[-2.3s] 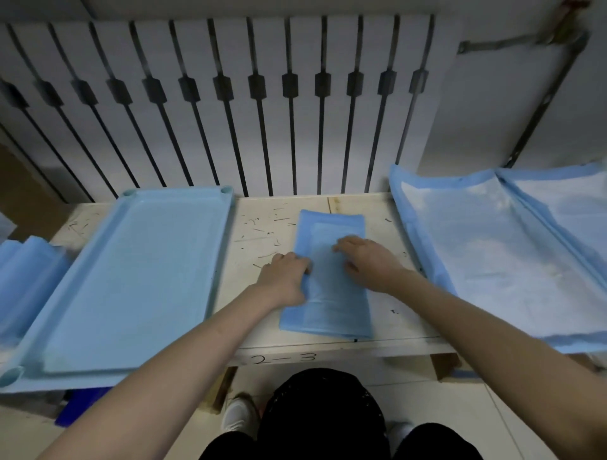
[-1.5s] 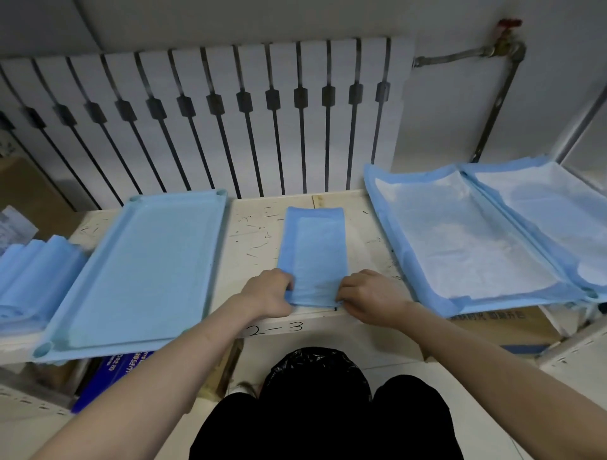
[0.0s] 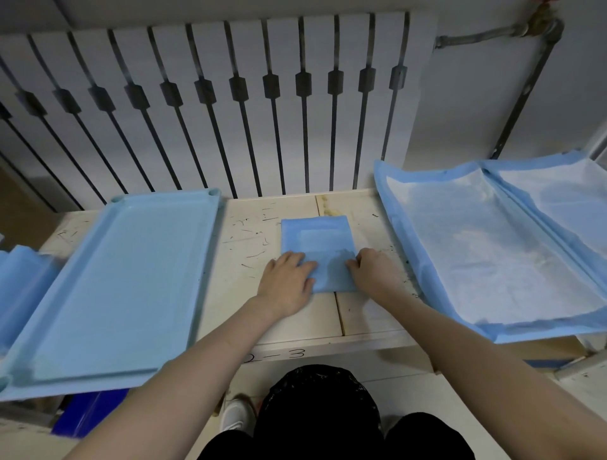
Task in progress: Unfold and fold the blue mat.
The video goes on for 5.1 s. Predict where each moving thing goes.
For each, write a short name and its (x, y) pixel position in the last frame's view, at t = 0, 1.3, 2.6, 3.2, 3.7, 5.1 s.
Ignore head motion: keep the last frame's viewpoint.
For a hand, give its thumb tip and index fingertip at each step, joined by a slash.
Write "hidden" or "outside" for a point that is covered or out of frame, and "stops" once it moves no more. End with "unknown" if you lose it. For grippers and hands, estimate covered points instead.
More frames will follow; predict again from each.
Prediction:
folded blue mat: (319, 253) (321, 252) (313, 252) (302, 257) (299, 258) (346, 304)
left hand: (311, 277)/(315, 259) (303, 269)/(299, 251) (289, 263)/(281, 265) (281, 264)/(282, 244) (276, 270)/(275, 255) (284, 304)/(276, 290)
right hand: (352, 258)/(359, 267) (353, 259)/(353, 247) (339, 251)/(337, 249) (324, 242)/(315, 221) (325, 246)/(326, 232) (380, 288)/(383, 278)

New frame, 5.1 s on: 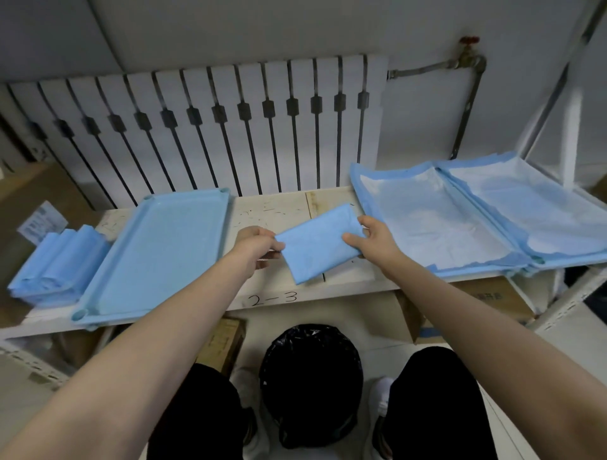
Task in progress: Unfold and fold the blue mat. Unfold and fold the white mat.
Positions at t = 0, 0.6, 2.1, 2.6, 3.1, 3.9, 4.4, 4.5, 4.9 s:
folded blue mat: (320, 243) (321, 348) (310, 395) stops
white mat with blue backing: (432, 218) (432, 218) (429, 219) (433, 215) (394, 234) (339, 264) (316, 215) (303, 194) (282, 232)
left hand: (280, 249)/(274, 238) (284, 276)/(291, 277) (362, 259)/(371, 261) (357, 255)/(364, 258) (345, 234)/(319, 192) (305, 238)/(305, 226) (228, 179)/(241, 177) (212, 152)/(222, 148) (205, 243)/(207, 240)
right hand: (343, 236)/(346, 232) (320, 334)/(327, 329) (405, 264)/(415, 268) (416, 256)/(422, 245) (370, 204)/(369, 210) (329, 199)/(322, 203) (358, 164)/(364, 158) (378, 152)/(371, 153) (354, 240)/(350, 248)

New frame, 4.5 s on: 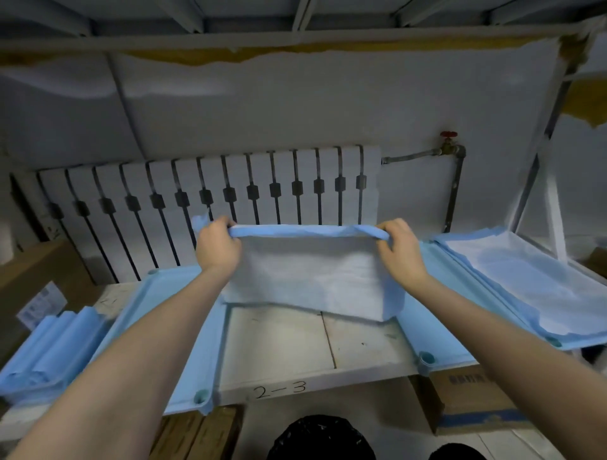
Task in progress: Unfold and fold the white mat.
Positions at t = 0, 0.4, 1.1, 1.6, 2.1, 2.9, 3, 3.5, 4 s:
white mat with blue backing: (308, 270) (283, 313) (276, 347) (269, 345) (257, 337) (273, 336) (274, 336) (275, 334) (284, 331)
left hand: (225, 237)/(235, 234) (210, 328)/(212, 324) (216, 375)/(221, 372) (247, 398)/(238, 374) (258, 389)/(254, 382) (245, 374)/(250, 374) (244, 378)/(251, 379) (279, 357)/(266, 360) (277, 341)/(265, 348)
right hand: (382, 238)/(375, 238) (363, 321)/(359, 331) (295, 410)/(294, 391) (290, 386)/(295, 384) (287, 375)/(291, 369) (290, 379)/(293, 371) (291, 379)/(295, 373) (287, 354)/(294, 352) (297, 342)/(293, 331)

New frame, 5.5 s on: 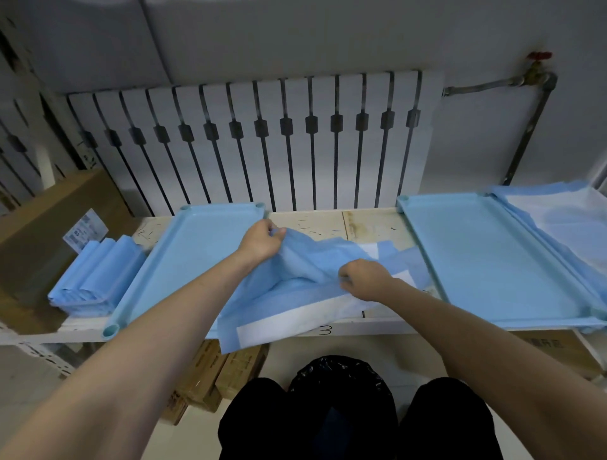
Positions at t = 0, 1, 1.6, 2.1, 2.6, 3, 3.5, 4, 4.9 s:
white mat with blue backing: (308, 283) (316, 295) (320, 309) (347, 296) (334, 175) (325, 257) (314, 282) (314, 283) (327, 252)
left hand: (284, 229)/(276, 237) (271, 275)/(275, 244) (288, 220)/(289, 230) (281, 235)/(283, 235) (266, 180)/(287, 169) (257, 279)/(268, 285) (244, 275)/(249, 271) (245, 280)/(235, 271) (269, 187)/(278, 178)
right hand: (346, 279)/(347, 287) (352, 244)/(347, 243) (343, 262)/(338, 244) (406, 232)/(391, 234) (391, 177)/(380, 175) (365, 292)/(362, 293) (363, 284)/(360, 286) (371, 271)/(394, 262) (401, 233)/(408, 237)

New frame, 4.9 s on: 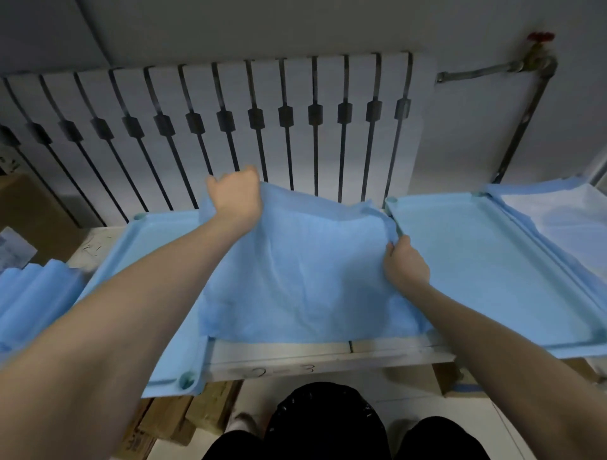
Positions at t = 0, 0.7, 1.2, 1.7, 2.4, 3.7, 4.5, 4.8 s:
white mat with blue backing: (308, 270) (319, 278) (317, 281) (314, 284) (305, 296) (321, 308) (321, 213) (311, 174)
left hand: (234, 196)/(246, 183) (241, 261)/(237, 243) (216, 306)/(213, 304) (189, 303)/(187, 306) (180, 313)/(173, 327) (249, 309)/(244, 295) (229, 161)/(243, 160) (211, 179)/(224, 168)
right hand: (393, 244)/(400, 248) (399, 264)/(411, 236) (422, 300)/(426, 269) (429, 318)/(418, 310) (406, 320)/(399, 302) (349, 242)/(379, 259) (402, 173)/(395, 178) (409, 181)/(406, 188)

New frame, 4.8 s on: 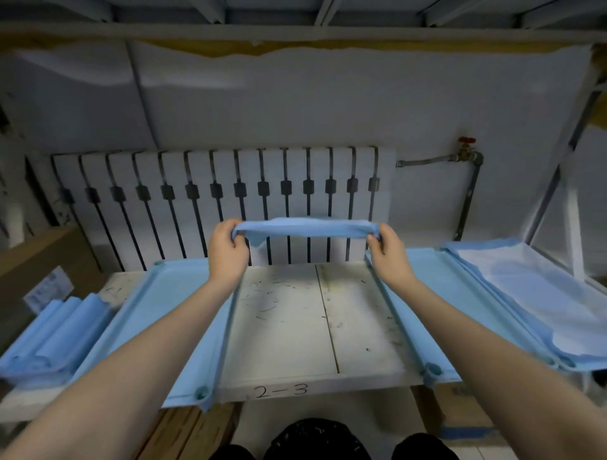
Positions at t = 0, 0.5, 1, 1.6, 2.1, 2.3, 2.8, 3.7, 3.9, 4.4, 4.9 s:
white mat with blue backing: (305, 229) (304, 331) (303, 344) (302, 346) (303, 350) (302, 348) (302, 349) (304, 343) (300, 341) (301, 323) (304, 311)
left hand: (236, 231)/(245, 224) (245, 375)/(250, 378) (255, 348)/(261, 350) (275, 320)/(276, 309) (279, 304)/(279, 295) (281, 305)/(278, 294) (282, 316)/(281, 304) (287, 388)/(291, 366) (282, 380)/(277, 365) (300, 376)/(299, 362) (278, 309)/(283, 305)
right hand: (372, 234)/(370, 239) (386, 365)/(374, 372) (350, 348)/(340, 343) (311, 317)/(305, 301) (329, 291)/(321, 274) (297, 294)/(291, 284) (317, 302)/(312, 285) (392, 387)/(372, 375) (379, 386)/(375, 381) (368, 337)/(381, 347) (359, 298)/(366, 308)

